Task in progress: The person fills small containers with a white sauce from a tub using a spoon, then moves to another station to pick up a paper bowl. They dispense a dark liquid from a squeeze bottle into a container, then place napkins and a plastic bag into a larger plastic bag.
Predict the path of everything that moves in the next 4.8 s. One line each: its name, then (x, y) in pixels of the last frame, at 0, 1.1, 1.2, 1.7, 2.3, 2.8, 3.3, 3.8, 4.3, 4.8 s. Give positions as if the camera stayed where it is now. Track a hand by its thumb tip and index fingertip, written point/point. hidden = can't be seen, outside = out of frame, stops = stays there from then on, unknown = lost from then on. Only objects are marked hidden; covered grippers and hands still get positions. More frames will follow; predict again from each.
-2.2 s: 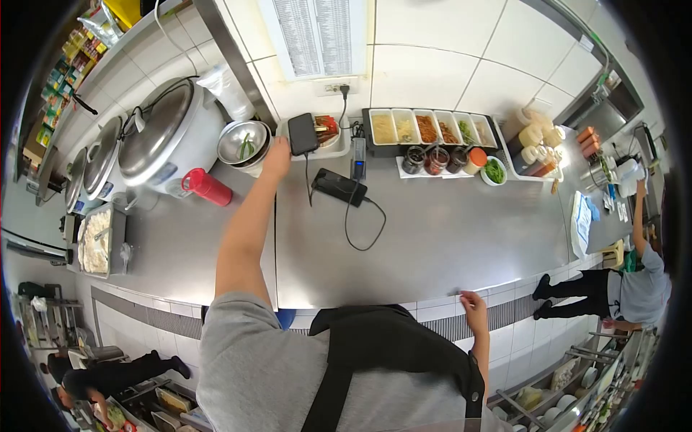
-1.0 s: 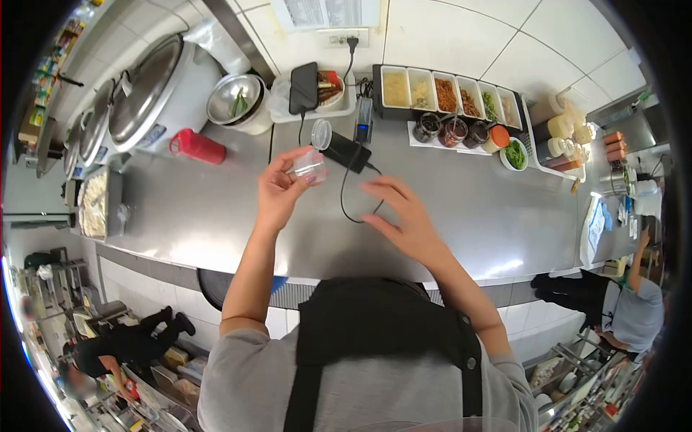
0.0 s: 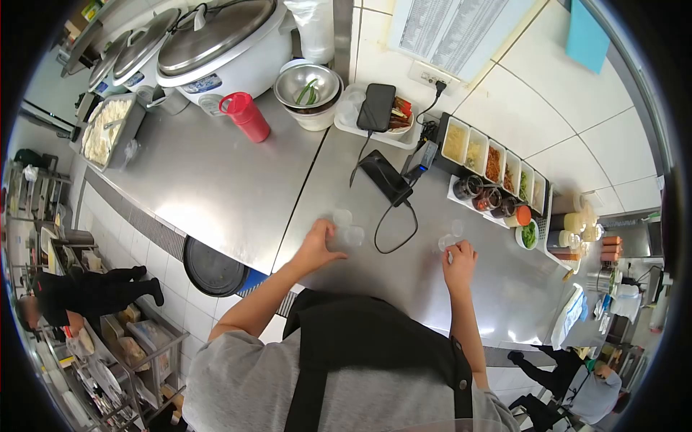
small clear hinged-lid sauce cup: (350, 233) (350, 233) (350, 233) (350, 233) (350, 233) (350, 233) (350, 233) (358, 236) (295, 240) (289, 239)
stacked steel bowls with green chilies: (307, 87) (255, 176) (243, 180) (230, 175) stops
clear plastic tub of white sauce: (315, 116) (315, 116) (313, 103) (299, 151) (302, 184) (294, 189) stops
round clear plastic tub lid: hidden (302, 98) (303, 98) (290, 147) (296, 181) (287, 122) (294, 140) stops
left hand: (343, 249)/(332, 234) (243, 197)/(247, 199) (235, 201)/(239, 204) (304, 217)/(274, 200) (312, 209)/(288, 189) (322, 242)/(301, 229) (345, 244)/(345, 214) (363, 247)/(368, 220) (317, 243)/(299, 228) (308, 240)/(290, 230)
right hand: (448, 255)/(449, 250) (323, 155)/(315, 132) (315, 132)/(309, 119) (296, 175)/(293, 163) (287, 209)/(290, 204) (296, 117)/(299, 120) (310, 182)/(309, 181) (300, 177)/(297, 175) (310, 187)/(307, 184) (303, 192)/(301, 189)

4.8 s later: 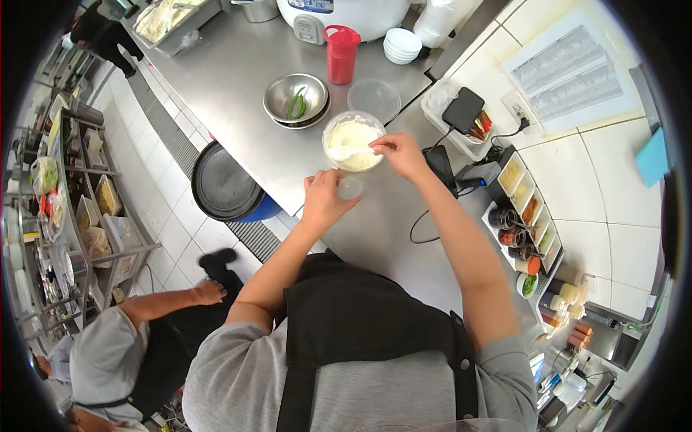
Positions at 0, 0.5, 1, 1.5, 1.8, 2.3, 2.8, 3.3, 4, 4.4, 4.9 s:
small clear hinged-lid sauce cup: (348, 188) (326, 135) (351, 136) (356, 138) (357, 139) (360, 139) (347, 137) (304, 148) (310, 138) (335, 142) (343, 145)
white plastic spoon: (357, 149) (370, 116) (365, 133) (362, 140) (367, 142) (369, 141) (376, 124) (353, 147) (356, 129) (349, 136) (355, 146)
left hand: (357, 198)/(344, 180) (341, 147)/(322, 124) (360, 150)/(343, 125) (366, 151)/(350, 128) (367, 150)/(350, 127) (373, 150)/(352, 131) (357, 149)/(338, 129) (315, 158)/(295, 144) (320, 147)/(300, 131) (347, 153)/(329, 134) (353, 156)/(337, 137)
right hand: (374, 149)/(371, 146) (404, 115)/(397, 110) (388, 134)/(380, 128) (386, 159)/(380, 150) (391, 158)/(382, 147) (395, 158)/(383, 143) (405, 135)/(395, 123) (359, 147)/(357, 144) (384, 129)/(379, 127) (369, 151)/(364, 143) (374, 159)/(367, 152)

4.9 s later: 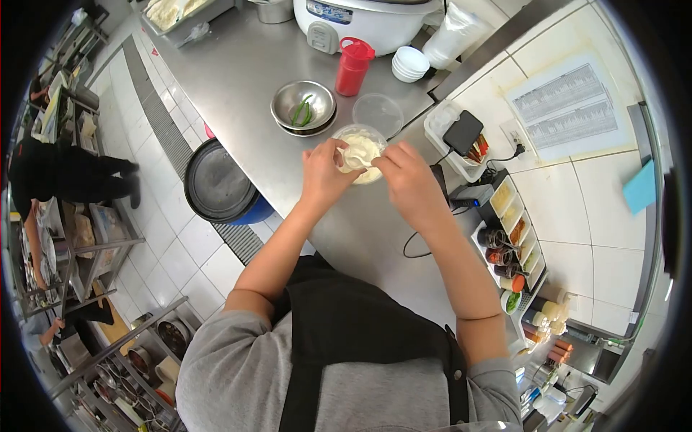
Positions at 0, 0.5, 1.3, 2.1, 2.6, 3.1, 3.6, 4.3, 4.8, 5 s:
small clear hinged-lid sauce cup: (353, 158) (357, 220) (369, 223) (362, 217) (367, 224) stops
stacked steel bowls with green chilies: (303, 107) (303, 107) (303, 107) (303, 107) (303, 107) (303, 107) (303, 107) (303, 107) (309, 108) (349, 111)
clear plastic tub of white sauce: (360, 154) (360, 154) (360, 154) (360, 154) (360, 154) (360, 154) (360, 154) (357, 156) (398, 103) (398, 103)
round clear plastic tub lid: (377, 113) (377, 113) (377, 113) (377, 113) (377, 113) (375, 119) (370, 142) (361, 150) (417, 100) (417, 100)
left hand: (360, 169)/(346, 150) (361, 235)/(353, 209) (365, 224)/(376, 208) (359, 221)/(354, 214) (357, 213)/(350, 219) (333, 222)/(330, 225) (308, 165)/(317, 168) (332, 160)/(330, 154) (300, 128)/(290, 116) (329, 128)/(326, 117)
right hand: (386, 176)/(380, 168) (372, 158)/(368, 154) (364, 236)/(374, 208) (366, 232)/(367, 212) (399, 153)/(400, 154) (402, 115)/(405, 113) (381, 172)/(376, 155) (335, 172)/(349, 129) (373, 187)/(388, 146) (403, 276)/(415, 251)

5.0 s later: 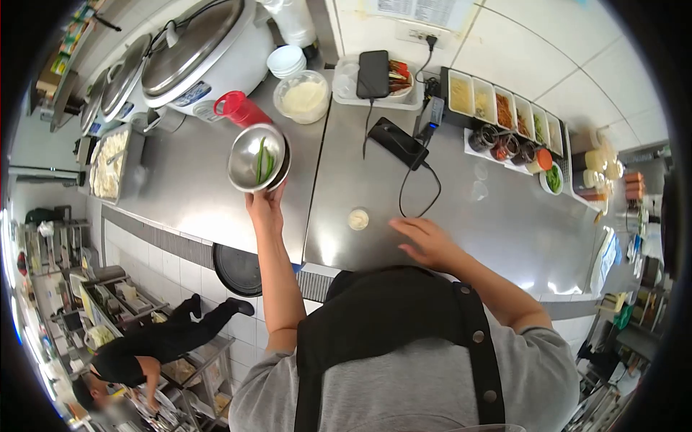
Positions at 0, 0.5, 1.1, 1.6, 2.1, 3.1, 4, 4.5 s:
small clear hinged-lid sauce cup: (479, 190) (479, 190) (473, 228) (497, 369) outside outside outside outside
stacked steel bowls with green chilies: (258, 158) (297, 86) (312, 89) hidden hidden hidden hidden hidden
left hand: (259, 181)/(254, 172) (295, 109)/(284, 96) (374, 239)/(371, 215) (481, 377)/(489, 370) outside outside outside outside
right hand: (404, 249)/(393, 223) (463, 230)/(477, 204) (471, 244)/(475, 243) (498, 394)/(509, 395) outside unknown

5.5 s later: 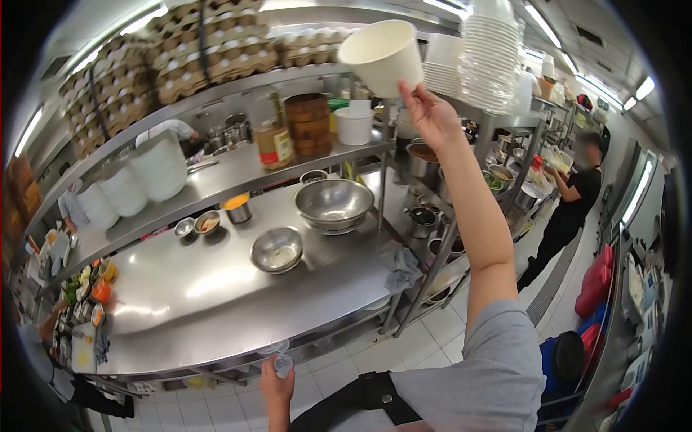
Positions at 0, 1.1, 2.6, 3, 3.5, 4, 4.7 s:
small clear hinged-lid sauce cup: (282, 365) (361, 335) (397, 305) (395, 320) (342, 363) outside outside
white paper bowl: (383, 57) (429, 28) hidden hidden hidden hidden hidden
white paper bowl: hidden hidden (496, 15) (549, 26) (426, 157) (172, 331) outside
left hand: (292, 369)/(275, 357) (372, 337)/(355, 330) (405, 307)/(391, 300) (404, 321)/(390, 316) (351, 365)/(334, 357) outside outside
right hand: (422, 84)/(405, 79) (422, 38)/(426, 28) outside (567, 47)/(563, 34) (447, 147)/(420, 139) (197, 332)/(183, 334) (107, 417)/(110, 424)

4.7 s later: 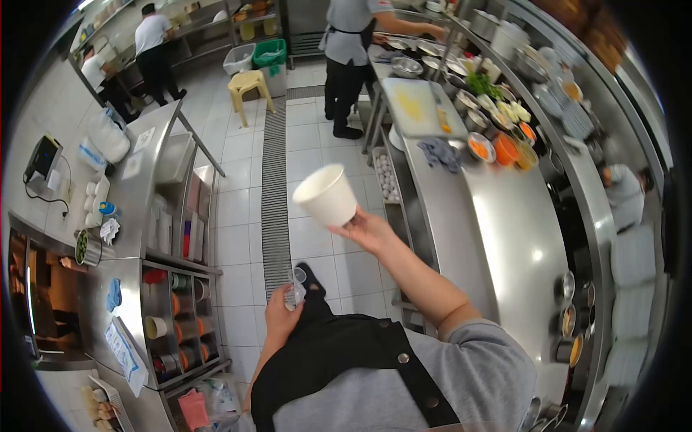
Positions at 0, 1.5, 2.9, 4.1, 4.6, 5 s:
small clear hinged-lid sauce cup: (293, 294) (311, 61) (266, 98) (178, 350) (176, 423) (158, 430)
white paper bowl: (327, 195) (433, 25) hidden hidden hidden hidden
left hand: (303, 302)/(291, 286) (315, 63)/(310, 58) (272, 98)/(261, 95) (178, 341)/(174, 355) (173, 415)/(172, 425) (158, 426)/(155, 431)
right hand: (359, 204)/(345, 201) (434, 33)/(433, 31) (282, 103)/(272, 91) (116, 316)/(102, 310) (110, 298)/(111, 294) (98, 321)/(97, 316)

